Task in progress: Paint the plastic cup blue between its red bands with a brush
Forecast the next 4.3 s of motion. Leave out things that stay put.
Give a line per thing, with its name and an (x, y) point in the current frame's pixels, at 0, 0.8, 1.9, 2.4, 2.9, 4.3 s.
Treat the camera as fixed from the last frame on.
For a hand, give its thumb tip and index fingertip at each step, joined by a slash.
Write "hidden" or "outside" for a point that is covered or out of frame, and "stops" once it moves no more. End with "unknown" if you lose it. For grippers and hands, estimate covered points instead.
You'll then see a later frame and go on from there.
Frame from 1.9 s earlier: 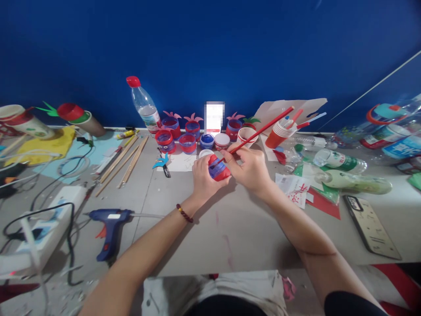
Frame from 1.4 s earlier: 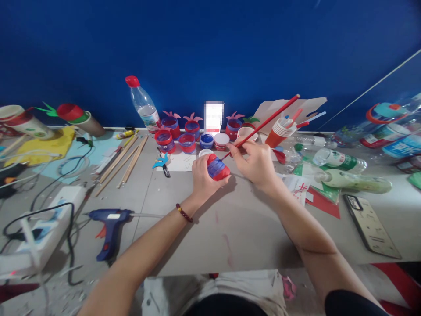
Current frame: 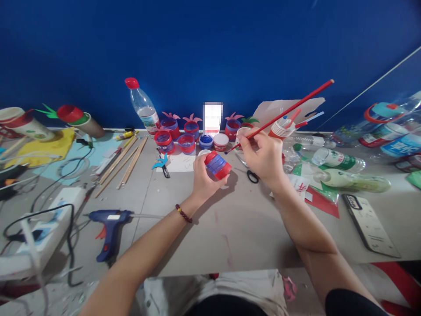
long red paintbrush: (278, 118) (249, 145) (288, 127) (269, 124) (272, 122) (269, 124)
right hand: (240, 136)/(241, 145) (232, 141)/(229, 133) (252, 129)/(243, 131) (239, 139)/(242, 145) (240, 138)/(243, 145) (236, 146)/(236, 156)

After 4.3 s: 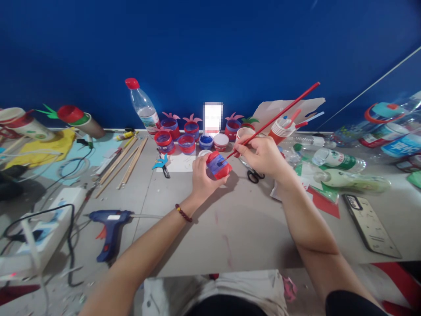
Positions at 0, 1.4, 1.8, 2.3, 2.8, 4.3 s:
long red paintbrush: (269, 124) (261, 135) (268, 127) (261, 137) (258, 138) (262, 134)
right hand: (236, 146)/(236, 156) (228, 154)/(225, 163) (236, 147)/(233, 157) (231, 152)/(228, 160) (226, 157)/(224, 166) (231, 155)/(230, 165)

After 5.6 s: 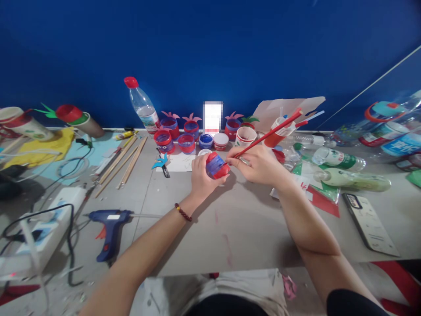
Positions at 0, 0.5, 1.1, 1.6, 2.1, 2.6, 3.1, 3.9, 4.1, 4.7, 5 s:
long red paintbrush: (262, 139) (258, 137) (263, 132) (260, 138) (261, 134) (266, 129) (260, 140) (266, 130) (263, 130) (258, 142) (257, 142)
right hand: (230, 158)/(229, 168) (228, 157)/(226, 166) (236, 150)/(232, 158) (228, 160)/(230, 174) (231, 155)/(230, 165) (238, 146)/(235, 154) (229, 157)/(228, 167) (235, 149)/(235, 161) (236, 146)/(234, 154) (227, 157)/(224, 165) (226, 160)/(221, 169)

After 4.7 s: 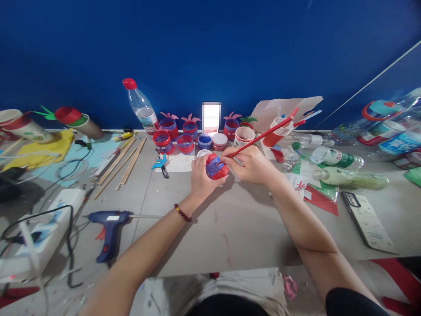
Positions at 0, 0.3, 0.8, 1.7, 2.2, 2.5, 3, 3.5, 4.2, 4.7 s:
long red paintbrush: (255, 141) (254, 142) (262, 132) (254, 141) (254, 142) (261, 134) (255, 137) (255, 142) (261, 134) (258, 137)
right hand: (225, 157)/(222, 165) (224, 160)/(219, 169) (232, 148)/(229, 158) (226, 154)/(222, 160) (222, 158)/(217, 163) (229, 150)/(225, 158) (229, 149)/(226, 156) (224, 156)/(222, 162) (229, 149)/(226, 158) (229, 151)/(225, 157)

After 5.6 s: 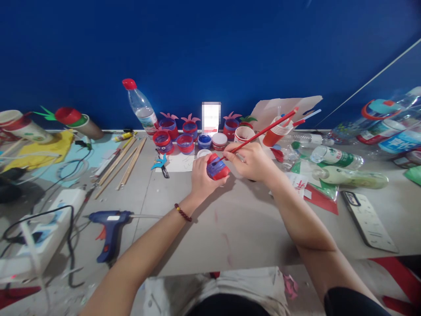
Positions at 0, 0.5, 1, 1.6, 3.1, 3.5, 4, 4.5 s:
long red paintbrush: (255, 138) (250, 140) (262, 130) (253, 134) (255, 136) (259, 135) (264, 126) (257, 130)
right hand: (226, 152)/(223, 161) (220, 155)/(216, 163) (232, 146)/(229, 155) (226, 152)/(226, 163) (228, 151)/(225, 159) (225, 155)/(221, 162) (233, 146)/(233, 159) (230, 149)/(230, 160)

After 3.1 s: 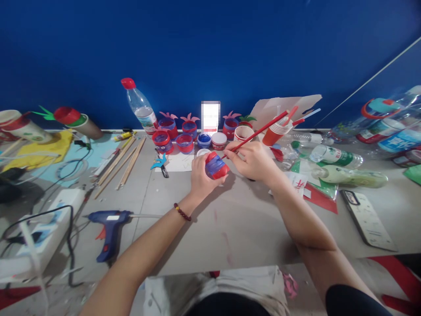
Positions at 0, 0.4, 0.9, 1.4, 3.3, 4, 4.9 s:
red and blue painted plastic cup: (216, 166) (216, 166) (216, 166) (216, 166) (222, 162) stops
long red paintbrush: (255, 135) (259, 134) (263, 125) (256, 129) (261, 151) (249, 167) (281, 138)
left hand: (227, 175)/(212, 155) (226, 175)/(211, 154) (226, 174)/(211, 154) (225, 173)/(210, 154) (227, 177)/(209, 151) (233, 184)/(216, 151) (227, 176)/(213, 152)
right hand: (227, 151)/(224, 158) (224, 155)/(220, 161) (232, 145)/(233, 158) (229, 148)/(230, 159) (234, 153)/(230, 138) (236, 176)/(225, 154) (249, 130)/(237, 128)

